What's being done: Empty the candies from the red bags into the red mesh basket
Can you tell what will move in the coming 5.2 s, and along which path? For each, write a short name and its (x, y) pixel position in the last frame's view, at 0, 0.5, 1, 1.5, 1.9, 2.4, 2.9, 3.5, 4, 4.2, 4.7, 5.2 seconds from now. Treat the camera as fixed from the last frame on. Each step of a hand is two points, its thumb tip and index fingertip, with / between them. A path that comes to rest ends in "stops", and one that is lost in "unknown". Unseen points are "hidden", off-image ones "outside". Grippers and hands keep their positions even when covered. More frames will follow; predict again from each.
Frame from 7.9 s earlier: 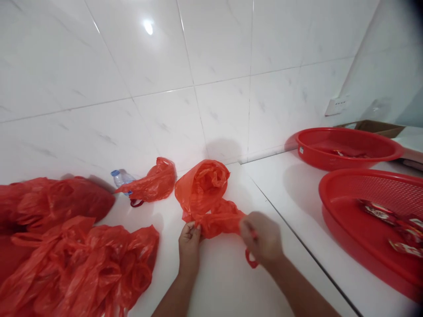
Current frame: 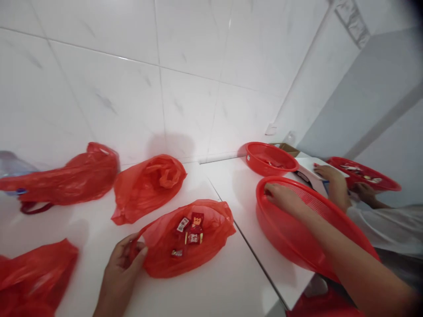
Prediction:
red plastic bag: (186, 238) (177, 241) (184, 238) (180, 234) (209, 236) (212, 235) (166, 247) (174, 254) (176, 251) (176, 254) (178, 262) (186, 255)
red and yellow wrapped candy: (197, 220) (197, 220) (197, 220) (190, 226) (201, 231) (203, 232) hidden hidden hidden hidden hidden hidden
dark red and white wrapped candy: (183, 225) (183, 225) (183, 225) (174, 235) (186, 233) hidden hidden hidden hidden hidden hidden hidden
red wrapped candy: (268, 191) (192, 224) hidden hidden hidden hidden hidden hidden hidden hidden hidden hidden
left hand: (147, 245)/(138, 234) (146, 247)/(138, 236) (154, 242)/(139, 225) (119, 230)/(94, 204) (156, 275)/(148, 234) (186, 250)/(184, 219) (133, 239)/(136, 238) (156, 232)/(159, 232) (152, 225)/(153, 234) (154, 224)/(156, 237) (177, 230)/(176, 227) (181, 246)/(180, 236)
right hand: (266, 192)/(264, 192) (195, 237)/(189, 237) (217, 228)/(225, 202) (226, 210)/(222, 209) (284, 210)/(267, 211) (226, 245)/(221, 216) (209, 225)/(200, 215) (195, 211)/(194, 219) (198, 204)/(193, 225) (183, 217)/(178, 225) (174, 232)/(170, 228) (183, 216)/(184, 228)

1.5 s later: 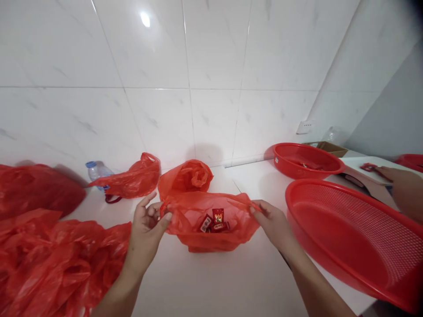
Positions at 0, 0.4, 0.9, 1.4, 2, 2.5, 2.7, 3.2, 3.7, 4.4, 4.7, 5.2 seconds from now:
red plastic bag: (210, 223) (235, 230) (238, 229) (199, 233) (206, 242) (207, 239) (207, 243) (209, 250) (216, 246) (213, 246) (213, 246) (220, 246)
red and yellow wrapped candy: (218, 217) (228, 225) (230, 225) hidden hidden hidden hidden hidden hidden hidden hidden hidden
dark red and white wrapped candy: (206, 224) (215, 225) hidden hidden hidden hidden hidden hidden hidden hidden hidden hidden
left hand: (168, 213)/(152, 194) (192, 257)/(185, 224) (216, 239)/(213, 213) (175, 224)/(177, 223) (191, 222)/(193, 222) (187, 216)/(188, 223) (189, 216)/(191, 227) (207, 223)/(206, 221) (211, 237)/(210, 228) (195, 220)/(196, 229) (202, 227)/(203, 231) (212, 240)/(214, 242)
right hand: (252, 208)/(247, 207) (315, 210)/(295, 211) (252, 238)/(247, 214) (235, 219)/(227, 210) (222, 207)/(222, 215) (225, 201)/(221, 220) (212, 212)/(208, 218) (205, 224)/(201, 221) (212, 212)/(213, 222) (211, 232)/(207, 215) (216, 225)/(210, 216) (219, 223)/(213, 217)

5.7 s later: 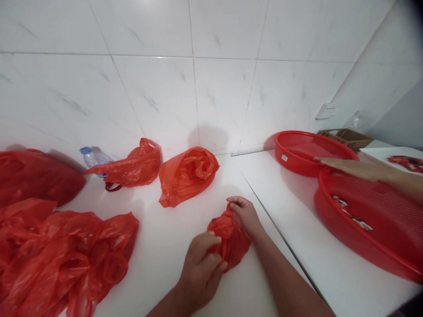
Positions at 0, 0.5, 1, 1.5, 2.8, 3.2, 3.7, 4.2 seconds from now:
red plastic bag stuffed with bags: (188, 175) (188, 175) (188, 175) (188, 175) (186, 173) (182, 177) (186, 183) (184, 183)
red plastic bag: (230, 238) (229, 250) (215, 254) (13, 281) (26, 255) stops
left hand: (218, 261)/(221, 265) (236, 301)/(229, 277) (204, 275)/(212, 253) (1, 272)/outside (184, 209)/(190, 200) (185, 203)/(191, 192) (190, 196)/(174, 180) (178, 190)/(169, 181)
right hand: (231, 204)/(228, 200) (233, 202)/(230, 200) (230, 206)/(230, 204) (229, 206)/(228, 204) (189, 189)/(186, 175) (190, 188)/(186, 184) (208, 192)/(206, 188) (255, 187)/(250, 188)

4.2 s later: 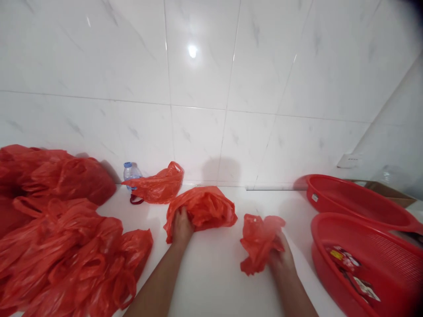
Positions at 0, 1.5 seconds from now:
red plastic bag stuffed with bags: (202, 209) (191, 203)
red plastic bag: (260, 241) (236, 241)
left hand: (193, 215)/(187, 204) (228, 246)/(225, 232)
right hand: (273, 228)/(267, 229) (238, 261)/(224, 256)

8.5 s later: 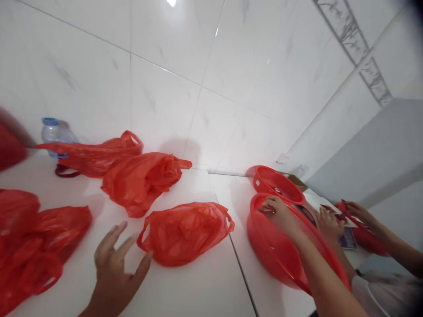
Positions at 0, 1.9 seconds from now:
handful of wrapped candies: (267, 210) (194, 222)
left hand: (147, 248)/(141, 232) (154, 242)/(150, 222)
right hand: (260, 209)/(258, 209) (257, 218)/(256, 219)

